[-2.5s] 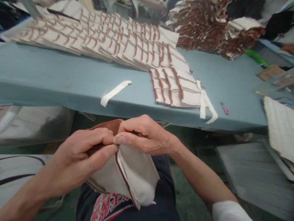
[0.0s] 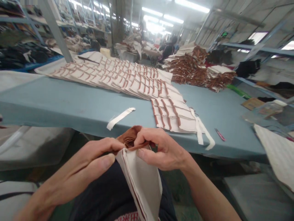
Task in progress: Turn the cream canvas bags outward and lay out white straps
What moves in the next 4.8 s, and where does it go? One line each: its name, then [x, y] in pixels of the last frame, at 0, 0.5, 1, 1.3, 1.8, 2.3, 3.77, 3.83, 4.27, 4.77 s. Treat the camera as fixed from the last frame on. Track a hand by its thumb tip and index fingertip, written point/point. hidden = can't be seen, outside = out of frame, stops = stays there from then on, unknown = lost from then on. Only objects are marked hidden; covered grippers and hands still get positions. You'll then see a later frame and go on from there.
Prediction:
cream canvas bag with brown lining: [140, 175] [133, 182] [136, 184] [136, 186] [137, 188] [135, 186] [129, 193] [129, 193] [130, 193] [127, 200]
left hand: [119, 157]/[125, 163] [129, 166]/[126, 181] [130, 168]/[128, 184] [130, 167]/[127, 183] [131, 171]/[131, 182] [129, 170]/[123, 179] [116, 172]/[117, 177] [116, 170]/[115, 178] [116, 170]/[115, 178] [117, 179]/[103, 194]
right hand: [141, 153]/[140, 157] [138, 166]/[134, 166] [128, 184]/[136, 171] [131, 184]/[138, 171] [131, 175]/[136, 170] [128, 171]/[131, 166] [122, 173]/[126, 173] [121, 173]/[126, 173] [123, 172]/[125, 174] [119, 186]/[126, 186]

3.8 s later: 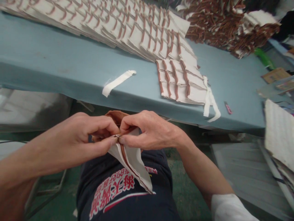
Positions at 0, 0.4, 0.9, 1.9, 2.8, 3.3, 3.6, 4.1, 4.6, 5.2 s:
cream canvas bag with brown lining: [130, 158] [131, 158] [127, 166] [131, 173] [136, 156] [139, 151] [135, 151] [127, 152] [130, 148] [140, 141]
left hand: [113, 137]/[112, 144] [112, 137]/[113, 144] [114, 147]/[100, 160] [109, 146]/[100, 154] [98, 146]/[141, 133] unknown
right hand: [120, 140]/[125, 140] [122, 140]/[124, 141] [117, 154]/[126, 153] [119, 149]/[125, 152] [118, 120]/[136, 138] [132, 116]/[137, 131] [129, 126]/[147, 132] [128, 133]/[140, 137] [126, 122]/[136, 132] [126, 121]/[136, 124]

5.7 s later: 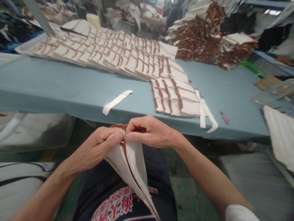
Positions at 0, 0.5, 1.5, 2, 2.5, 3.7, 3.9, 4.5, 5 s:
cream canvas bag with brown lining: [130, 166] [135, 164] [118, 166] [113, 164] [120, 161] [109, 158] [109, 145] [109, 133] [107, 131]
left hand: [124, 133]/[110, 150] [123, 144]/[118, 152] [113, 146]/[110, 158] [111, 148]/[109, 158] [121, 147]/[117, 155] [99, 134]/[101, 141] [100, 118]/[103, 119] [105, 116]/[108, 118] [103, 116]/[102, 123]
right hand: [121, 141]/[130, 140] [124, 135]/[128, 139] [107, 148]/[106, 146] [80, 157]/[93, 162] unknown

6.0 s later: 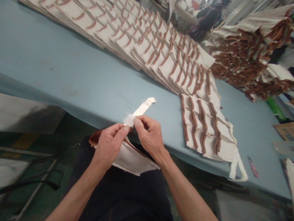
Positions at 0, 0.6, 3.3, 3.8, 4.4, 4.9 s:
cream canvas bag with brown lining: [128, 158] [123, 156] [93, 135] stops
white fabric strap: [139, 112] [140, 112] [157, 86] [174, 81] [209, 73] [167, 116]
left hand: [129, 126]/[128, 135] [126, 126]/[124, 138] [126, 130]/[127, 122] [126, 130]/[127, 122] [124, 129]/[122, 115] [125, 128]/[115, 122]
right hand: [134, 120]/[131, 126] [133, 126]/[127, 131] [174, 66]/[165, 69] [187, 53]/[191, 54] [240, 41]/[219, 53] [168, 101]/[165, 117]

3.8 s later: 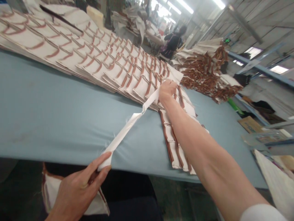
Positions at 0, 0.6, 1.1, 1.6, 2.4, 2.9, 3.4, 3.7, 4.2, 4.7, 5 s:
cream canvas bag with brown lining: [57, 187] [57, 187] [57, 187] [57, 187] outside outside hidden hidden hidden hidden hidden
white fabric strap: [153, 98] [181, 91] [145, 155] [125, 162] [155, 163] outside outside hidden hidden hidden hidden
white fabric strap with frayed edge: [120, 138] [109, 145] [112, 145] stops
left hand: [104, 167]/[106, 154] [101, 167]/[99, 146] [100, 169]/[88, 162] [101, 189]/[93, 185] [114, 219]/outside unknown
right hand: [158, 75]/[162, 76] [195, 68]/[183, 76] [140, 138]/[140, 157] [119, 145]/[117, 154] [151, 134]/[159, 144] [167, 207]/outside outside outside unknown

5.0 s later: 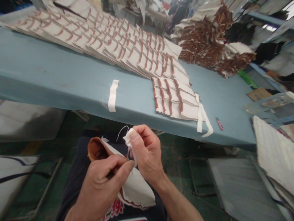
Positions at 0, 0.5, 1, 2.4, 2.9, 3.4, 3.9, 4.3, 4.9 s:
cream canvas bag with brown lining: [133, 186] [121, 181] [119, 183] [122, 186] [123, 187] [124, 189] [122, 191] [125, 192] [125, 194]
white fabric strap: [130, 141] [119, 150] [119, 156] [117, 166] [118, 168] [121, 170] [127, 170] [129, 168] [126, 170]
left hand: [129, 159]/[127, 175] [117, 150]/[112, 164] [114, 153]/[107, 172] [112, 163]/[106, 179] [115, 165]/[108, 181] [119, 168]/[110, 185] [122, 172]/[110, 187] [121, 174]/[117, 186] [114, 174]/[115, 188]
right hand: [127, 130]/[128, 140] [114, 140]/[121, 150] [106, 151]/[118, 154] [107, 168]/[118, 168] [112, 174]/[121, 169] [113, 183]/[122, 173] [118, 182]/[122, 174] [113, 181]/[126, 173] [111, 188]/[123, 173]

